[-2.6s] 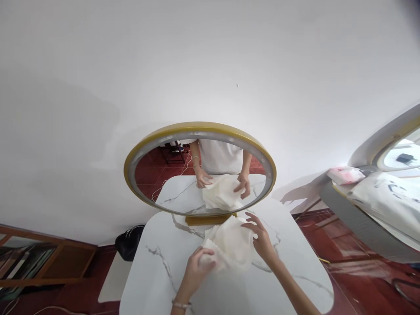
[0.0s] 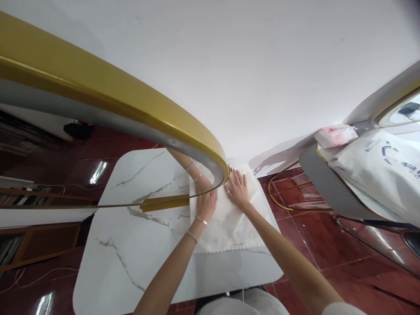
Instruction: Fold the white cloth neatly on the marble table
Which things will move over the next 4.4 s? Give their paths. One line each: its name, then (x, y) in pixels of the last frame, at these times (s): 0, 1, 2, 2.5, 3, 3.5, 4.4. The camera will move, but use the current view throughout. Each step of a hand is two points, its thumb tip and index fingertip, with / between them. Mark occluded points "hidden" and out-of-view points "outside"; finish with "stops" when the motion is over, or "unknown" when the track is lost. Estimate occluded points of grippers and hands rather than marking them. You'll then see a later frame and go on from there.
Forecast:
white cloth: (227, 215) (234, 206) (239, 205) (238, 230) (233, 237) (216, 240) (188, 245)
right hand: (226, 186)/(227, 175) (237, 183)/(239, 174) (245, 214)/(254, 195) (243, 246)/(255, 222) (238, 255)/(242, 235) (214, 264)/(217, 241) (197, 259)/(203, 239)

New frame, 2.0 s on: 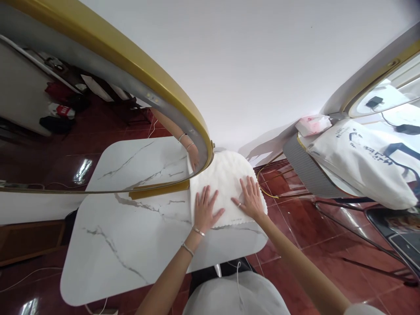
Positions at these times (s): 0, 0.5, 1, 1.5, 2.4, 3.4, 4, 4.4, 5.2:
white cloth: (227, 190) (226, 212) (221, 218) (205, 222) (178, 229) (122, 247) (120, 238) (129, 224) (126, 220)
left hand: (223, 209)/(218, 192) (221, 234)/(217, 215) (207, 201)/(202, 187) (188, 197)/(183, 184) (203, 201)/(199, 186) (149, 220)/(146, 201) (130, 203)/(132, 191) (119, 193)/(117, 185) (114, 199)/(107, 190)
right hand: (232, 198)/(240, 180) (230, 226)/(240, 204) (225, 234)/(229, 216) (203, 244)/(206, 223) (187, 241)/(192, 222) (137, 255)/(140, 237) (129, 213)/(128, 198) (128, 193)/(136, 185) (121, 204)/(128, 188)

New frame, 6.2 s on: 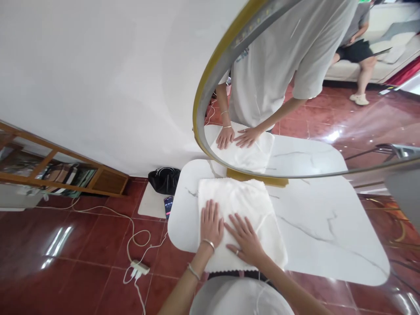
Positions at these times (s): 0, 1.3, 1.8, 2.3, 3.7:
white cloth: (239, 220) (269, 225) (302, 219) outside outside
left hand: (219, 218)/(217, 203) (244, 213)/(240, 199) (278, 206)/(285, 208) unknown
right hand: (227, 244)/(224, 224) (259, 243)/(254, 224) unknown

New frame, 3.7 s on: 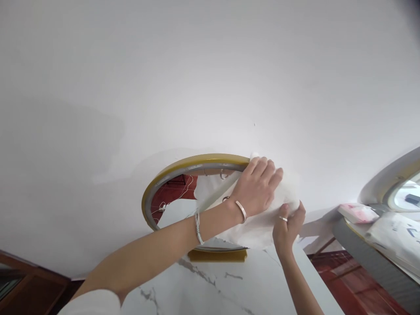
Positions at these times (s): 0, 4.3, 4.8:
white cloth: (262, 203) (246, 190) (257, 246)
left hand: (272, 182)/(278, 169) (234, 187)/(237, 171) (244, 239)/(250, 239)

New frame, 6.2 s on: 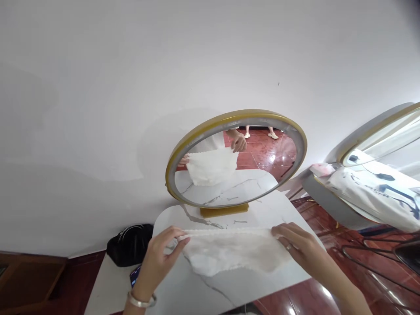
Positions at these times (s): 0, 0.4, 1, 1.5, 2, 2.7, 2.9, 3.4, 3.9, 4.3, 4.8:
white cloth: (233, 249) (230, 268) (309, 242) (348, 229) (343, 253) (277, 233) (269, 222) (275, 220) (270, 211) (269, 211) (279, 234)
left hand: (188, 239)/(187, 240) (190, 239)/(191, 241) (257, 223)/(256, 224) (309, 242)/(308, 245) (275, 217)/(276, 223) (259, 208)/(249, 200) (258, 197)/(248, 193) (273, 227)/(266, 213) (273, 219)/(266, 207) (263, 220)/(258, 208) (270, 253)/(269, 235)
right hand: (281, 238)/(272, 240) (272, 268)/(274, 270) (328, 221)/(331, 225) (391, 226)/(388, 231) (348, 202)/(349, 203) (267, 206)/(264, 197) (260, 195)/(259, 188) (278, 219)/(276, 206) (274, 208)/(270, 199) (276, 205)/(274, 196) (293, 243)/(290, 226)

